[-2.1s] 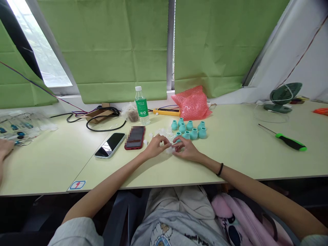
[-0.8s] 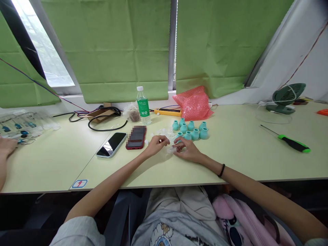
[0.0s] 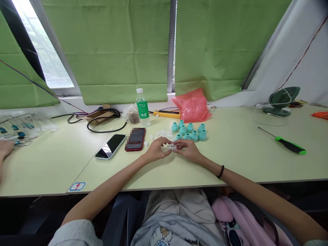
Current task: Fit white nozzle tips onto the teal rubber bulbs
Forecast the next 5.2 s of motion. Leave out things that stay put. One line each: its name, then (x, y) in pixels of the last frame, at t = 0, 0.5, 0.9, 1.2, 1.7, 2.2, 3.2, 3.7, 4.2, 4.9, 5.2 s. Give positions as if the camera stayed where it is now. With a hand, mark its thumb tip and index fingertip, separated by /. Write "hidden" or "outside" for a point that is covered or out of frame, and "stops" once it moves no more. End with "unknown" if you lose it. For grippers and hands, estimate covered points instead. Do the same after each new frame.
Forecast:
teal rubber bulb: (179, 137) (179, 137) (179, 137) (179, 137) (179, 137) (179, 137) (183, 140) (182, 146) (183, 149) (182, 150) (181, 151)
clear plastic nozzle base: (172, 146) (173, 147) (172, 148) (172, 147) (172, 146) (172, 149) (171, 145) (168, 139) (170, 147) stops
left hand: (171, 151)/(173, 145) (171, 152)/(174, 144) (171, 152)/(174, 147) (173, 151)/(175, 145) (171, 150)/(175, 144) (174, 151)/(175, 152) (174, 147)/(175, 145) (170, 140)/(169, 139) (172, 148)/(174, 149) (172, 148)/(169, 149) (173, 149)/(169, 149)
right hand: (174, 151)/(173, 144) (174, 152)/(177, 143) (174, 152)/(176, 144) (174, 152)/(176, 143) (174, 150)/(173, 146) (175, 150)/(172, 147) (179, 141)/(181, 137) (178, 149)/(176, 143) (179, 151)/(178, 145) (179, 151)/(177, 147) (179, 151)/(176, 148)

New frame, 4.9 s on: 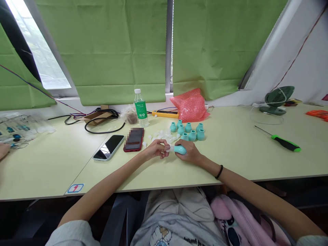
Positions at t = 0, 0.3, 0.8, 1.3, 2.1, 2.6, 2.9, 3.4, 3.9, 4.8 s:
clear plastic nozzle base: (170, 148) (171, 148) (172, 150) (175, 153) (177, 155) (176, 145) (176, 146) (176, 146) (176, 143) (174, 147)
white nozzle tip: hidden hidden hidden hidden hidden hidden hidden hidden (161, 134) (171, 145)
left hand: (171, 148)/(167, 148) (171, 148)/(167, 149) (175, 154)/(172, 153) (175, 157)/(175, 157) (174, 159)/(177, 159) (161, 142)/(159, 138) (162, 141)/(164, 136) (161, 141)/(163, 139) (162, 137)/(165, 132) (168, 148)/(169, 145)
right hand: (178, 151)/(175, 147) (177, 151)/(174, 148) (178, 154)/(176, 151) (180, 158)/(177, 154) (181, 160)/(179, 158) (178, 144)/(178, 148) (177, 147)/(176, 149) (176, 148)/(176, 150) (177, 144)/(177, 145) (176, 151)/(174, 146)

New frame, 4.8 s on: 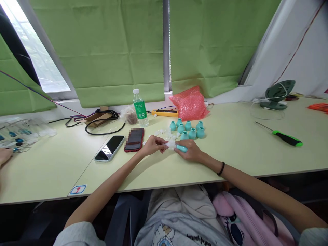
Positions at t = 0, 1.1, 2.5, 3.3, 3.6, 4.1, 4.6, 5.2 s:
teal rubber bulb: (182, 148) (182, 144) (210, 129) stops
clear plastic nozzle base: (174, 146) (175, 142) (212, 122) stops
white nozzle tip: (170, 144) (169, 140) (214, 119) stops
left hand: (168, 147)/(169, 144) (169, 145)/(170, 136) (159, 142)/(163, 141) (163, 143)/(163, 143) (166, 142)/(167, 141) stops
right hand: (176, 150)/(174, 145) (176, 147)/(175, 146) (173, 148)/(169, 144) (176, 148)/(170, 145) (170, 144)/(170, 139) stops

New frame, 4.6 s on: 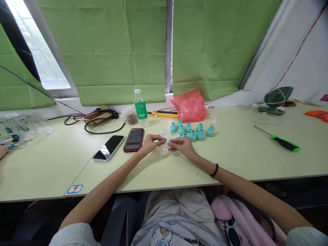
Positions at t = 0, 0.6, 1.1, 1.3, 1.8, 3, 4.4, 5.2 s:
teal rubber bulb: (185, 136) (185, 136) (185, 136) (185, 136) (185, 136) (185, 136) (182, 140) (170, 154)
clear plastic nozzle base: (168, 142) (168, 143) (168, 142) (168, 143) (168, 144) (167, 142) (194, 137) (179, 155)
left hand: (166, 142)/(168, 142) (167, 144)/(169, 141) (168, 144)/(169, 141) (168, 144)/(169, 141) (168, 148)/(170, 140) (167, 143)/(168, 139) (185, 143)/(185, 139) (178, 159)/(177, 157)
right hand: (169, 145)/(169, 142) (170, 145)/(169, 140) (170, 144)/(169, 140) (170, 144)/(169, 140) (171, 142)/(169, 142) (170, 146)/(169, 140) (198, 141)/(195, 136) (185, 159)/(178, 154)

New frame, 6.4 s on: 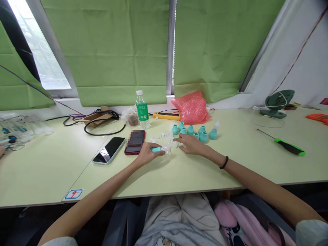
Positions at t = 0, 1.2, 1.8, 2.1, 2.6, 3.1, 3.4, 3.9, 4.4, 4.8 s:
teal rubber bulb: (156, 150) (147, 144) (160, 156) (160, 158) (161, 158) (162, 159) (164, 160) (192, 119) (194, 117) (198, 125)
clear plastic nozzle base: (165, 149) (153, 139) (167, 155) (168, 157) (169, 157) (170, 157) (171, 157) (198, 113) (198, 110) (200, 119)
white nozzle tip: hidden hidden (179, 151) (175, 155) (175, 156) (175, 155) (176, 156) (201, 110) (200, 106) (201, 114)
left hand: (165, 152)/(163, 153) (155, 140)/(154, 143) (169, 157)/(167, 160) (171, 161)/(167, 164) (171, 160)/(167, 165) (172, 160)/(171, 161) (174, 161)/(172, 161) (164, 150)/(166, 144) (162, 153)/(162, 151) (158, 153)/(163, 151)
right hand: (180, 146)/(174, 140) (157, 146)/(158, 144) (183, 153)/(176, 150) (180, 157)/(174, 155) (180, 158)/(174, 156) (180, 157)/(173, 155) (180, 158)/(173, 154) (201, 107)/(202, 112) (199, 104)/(203, 109) (199, 114)/(202, 115)

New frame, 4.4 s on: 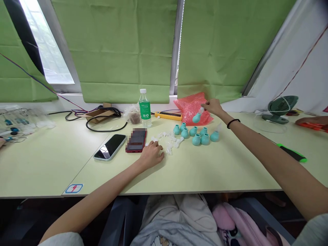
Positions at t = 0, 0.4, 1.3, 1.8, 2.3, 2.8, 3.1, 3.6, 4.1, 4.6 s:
teal rubber bulb: (196, 118) (200, 127) stops
clear plastic nozzle base: (201, 111) (202, 120) stops
white nozzle tip: (203, 107) (203, 115) (205, 118) stops
clear plastic nozzle base: hidden hidden (178, 145) (184, 145) (183, 146) (179, 150) (179, 150) (180, 151) (178, 155) (179, 150)
left hand: (163, 152)/(163, 150) (159, 152)/(164, 150) (160, 151)/(165, 148) (172, 143)/(169, 141) (172, 144)/(172, 144) (176, 151)/(177, 149) (176, 152)/(178, 149) (178, 156)/(177, 152) (178, 158)/(176, 155) (178, 155)/(178, 147)
right hand: (202, 105)/(205, 110) (201, 116)/(204, 116) (181, 147)/(176, 146) (184, 148)/(182, 145) (182, 149)/(181, 144) (179, 154)/(179, 148) (180, 154)/(180, 148) (181, 152)/(181, 150) (181, 154)/(181, 153) (182, 155)/(183, 149)

